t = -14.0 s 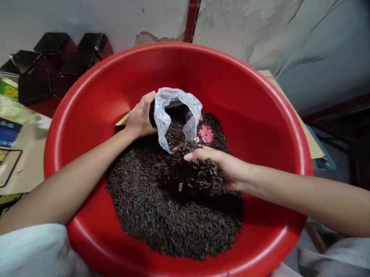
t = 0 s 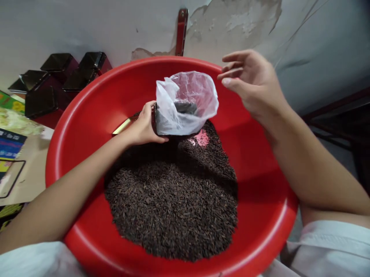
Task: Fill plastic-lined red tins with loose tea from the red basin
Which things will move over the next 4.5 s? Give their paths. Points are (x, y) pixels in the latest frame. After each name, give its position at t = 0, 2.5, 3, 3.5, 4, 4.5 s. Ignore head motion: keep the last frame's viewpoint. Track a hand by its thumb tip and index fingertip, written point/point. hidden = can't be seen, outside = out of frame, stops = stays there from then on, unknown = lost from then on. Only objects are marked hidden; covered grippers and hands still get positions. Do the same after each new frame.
dark red square tea tin: (175, 120) hidden hidden hidden hidden (176, 127)
clear plastic liner bag: (185, 102) hidden hidden hidden hidden (177, 112)
handful of dark loose tea: hidden (187, 180) (204, 102) (183, 80) hidden hidden
right hand: (220, 88)/(218, 67) (172, 190)/(160, 178) (188, 79)/(178, 100) (163, 83)/(169, 88) (162, 140)/(165, 123) (160, 208)/(130, 167)

